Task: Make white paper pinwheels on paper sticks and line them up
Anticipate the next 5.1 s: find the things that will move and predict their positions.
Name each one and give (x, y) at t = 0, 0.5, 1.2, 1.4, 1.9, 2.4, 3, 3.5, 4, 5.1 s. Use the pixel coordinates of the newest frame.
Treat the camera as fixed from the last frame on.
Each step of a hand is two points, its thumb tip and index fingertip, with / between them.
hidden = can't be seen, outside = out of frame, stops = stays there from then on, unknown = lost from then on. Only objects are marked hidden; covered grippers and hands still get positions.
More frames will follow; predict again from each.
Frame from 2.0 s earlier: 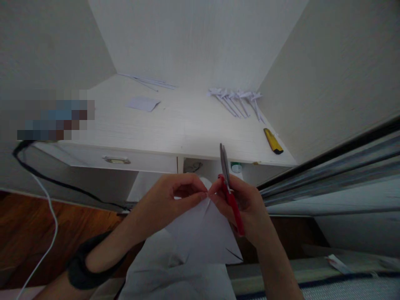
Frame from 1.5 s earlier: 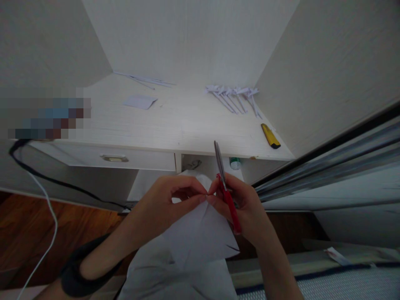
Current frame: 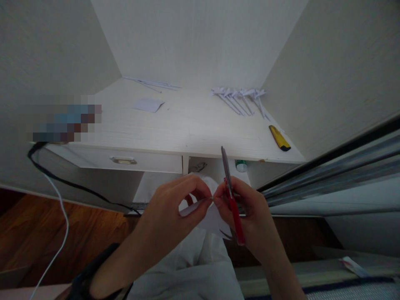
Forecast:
red-handled scissors: (231, 193) (238, 192) (248, 193) (254, 197) (253, 200) (261, 215) (245, 218) (255, 218) (264, 217) (245, 202)
white paper square with diagonal cuts: (209, 218) (215, 215) (218, 235) (215, 235) (214, 234) (214, 242) (204, 239) (209, 237) (216, 261) (214, 252)
left hand: (205, 199)/(209, 203) (209, 196)/(215, 202) (224, 213)/(217, 215) (227, 219)/(218, 217) (220, 213)/(216, 220) (225, 222)/(218, 228) (220, 214)/(214, 218) (219, 212)/(219, 219) (228, 223)/(229, 225) (216, 212)/(212, 216)
right hand: (215, 200)/(219, 202) (219, 198)/(223, 202) (223, 213)/(222, 212) (224, 217)/(224, 216) (216, 218)/(224, 217) (217, 227)/(223, 225) (223, 216)/(225, 219) (218, 217)/(222, 218) (224, 217)/(225, 215) (215, 209)/(219, 214)

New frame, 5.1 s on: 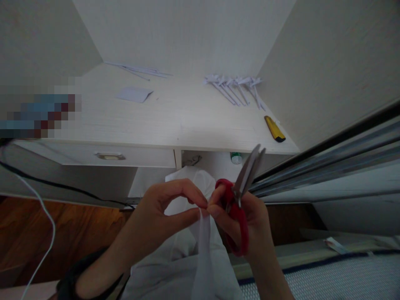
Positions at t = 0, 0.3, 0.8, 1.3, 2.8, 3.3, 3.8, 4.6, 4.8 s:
red-handled scissors: (238, 198) (242, 200) (216, 186) (212, 188) (214, 190) (214, 190) (214, 191) stops
white paper square with diagonal cuts: (204, 253) (198, 241) (184, 215) (184, 221) (181, 223) (180, 223) (182, 224) (181, 226) (182, 227)
left hand: (207, 210)/(203, 214) (203, 205)/(201, 210) (193, 175)/(189, 178) (185, 182)/(189, 177) (186, 184)/(188, 183) (187, 184)/(190, 183) (190, 183)/(191, 185) (188, 186)/(191, 187) (187, 188)/(191, 190)
right hand: (206, 207)/(210, 211) (227, 219)/(222, 216) (200, 200)/(219, 197) (196, 202)/(214, 195) (204, 196)/(221, 199) (205, 197)/(220, 197) stops

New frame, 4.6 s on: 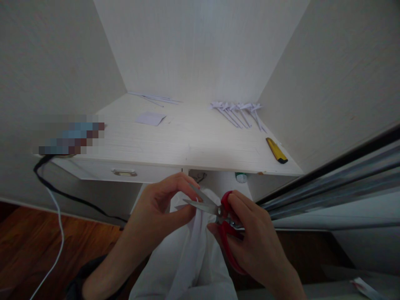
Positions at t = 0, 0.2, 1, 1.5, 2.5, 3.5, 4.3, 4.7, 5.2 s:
red-handled scissors: (221, 212) (220, 214) (221, 212) (221, 214) (223, 214) (222, 215) (243, 207) (240, 201) (234, 203)
white paper square with diagonal cuts: (193, 243) (193, 244) (191, 245) (189, 245) (190, 247) (190, 248) (203, 240) (207, 239) (211, 242)
left hand: (198, 206)/(201, 207) (197, 208)/(201, 210) (196, 207)/(202, 209) (193, 211)/(199, 212) (195, 213)/(200, 209) (197, 211)/(200, 214) (200, 203)/(202, 208) (206, 207)/(208, 204) (209, 216)/(216, 215)
right hand: (213, 218)/(225, 219) (212, 221)/(225, 221) (215, 219)/(225, 219) (227, 221)/(225, 220) (224, 220)/(231, 225) (225, 219)/(230, 226) (215, 223)/(230, 220) (211, 217)/(227, 216) (205, 224)/(219, 215)

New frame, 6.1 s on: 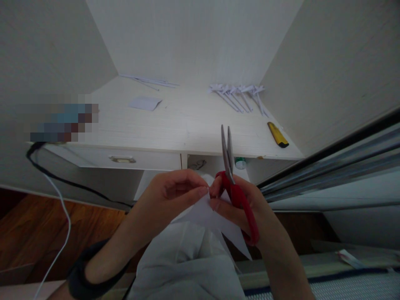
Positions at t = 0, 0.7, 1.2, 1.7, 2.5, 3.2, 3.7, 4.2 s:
red-handled scissors: (231, 182) (253, 174) (256, 175) (232, 190) (243, 188) (238, 189) (234, 193) (239, 193)
white paper square with diagonal cuts: (211, 218) (197, 204) (200, 216) (199, 230) (203, 241) stops
left hand: (209, 191)/(211, 198) (190, 185)/(184, 182) (186, 183)/(184, 179) (208, 211)/(212, 214) (208, 198)/(207, 209) (209, 201)/(211, 213) (212, 206)/(214, 214) (212, 205)/(209, 216)
right hand: (206, 202)/(216, 198) (243, 191)/(231, 189) (230, 188)/(234, 185) (217, 211)/(217, 203) (221, 198)/(223, 198) (215, 207)/(221, 207) (215, 206)/(222, 210) (216, 207)/(218, 208)

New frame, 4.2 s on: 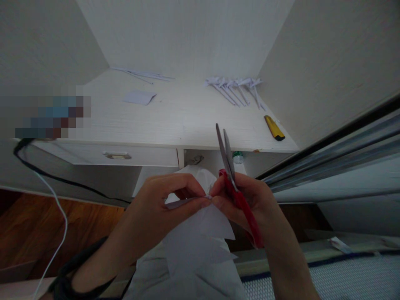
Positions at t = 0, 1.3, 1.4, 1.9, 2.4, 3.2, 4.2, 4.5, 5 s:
red-handled scissors: (234, 185) (227, 183) (228, 183) (227, 184) (233, 184) (226, 176) (214, 165) (220, 163) (222, 164)
white paper square with diagonal cuts: (199, 233) (195, 229) (195, 229) (194, 231) (196, 235) (198, 222) (185, 203) (185, 202) (190, 197)
left hand: (207, 197)/(204, 208) (207, 192)/(206, 193) (207, 193)/(207, 195) (203, 194)/(202, 194) (205, 198)/(203, 198) (205, 180)/(208, 183) (187, 168)/(187, 176) (188, 169)/(193, 176) (190, 166)/(195, 169)
right hand: (211, 200)/(213, 200) (208, 193)/(213, 195) (208, 193)/(214, 195) (207, 195)/(212, 195) (212, 195)/(212, 196) (214, 188)/(217, 189) (194, 178)/(200, 180) (195, 177)/(200, 176) (205, 173)/(207, 174)

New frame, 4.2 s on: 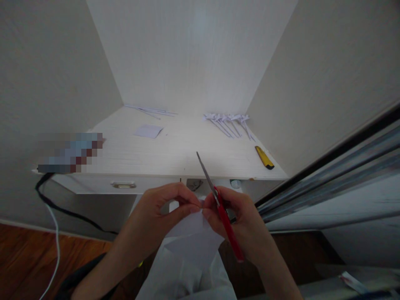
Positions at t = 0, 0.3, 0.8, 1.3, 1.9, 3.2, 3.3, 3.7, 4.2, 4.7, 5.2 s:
red-handled scissors: (217, 201) (222, 199) (224, 199) (228, 198) (239, 205) (237, 201) (240, 202) (241, 204) (241, 209) (243, 209) (233, 211)
white paper square with diagonal cuts: (196, 236) (197, 235) (200, 230) (201, 223) (204, 260) (200, 256) (201, 257) (202, 257) (203, 261) (207, 266) (205, 265)
left hand: (197, 204)/(198, 211) (198, 205)/(202, 211) (199, 202)/(203, 205) (201, 197)/(205, 202) (216, 222)/(211, 224) (212, 217)/(208, 221) (215, 219)/(209, 224) (213, 216)/(212, 222) (211, 217)/(212, 223) (216, 226)/(210, 231) (209, 215)/(209, 220)
right hand: (202, 213)/(207, 214) (204, 213)/(208, 211) (211, 207)/(212, 208) (213, 201)/(216, 203) (210, 235)/(220, 224) (209, 221)/(215, 216) (210, 223)/(217, 218) (212, 220)/(218, 219) (211, 219)/(216, 218) (211, 227)/(219, 225) (212, 217)/(215, 218)

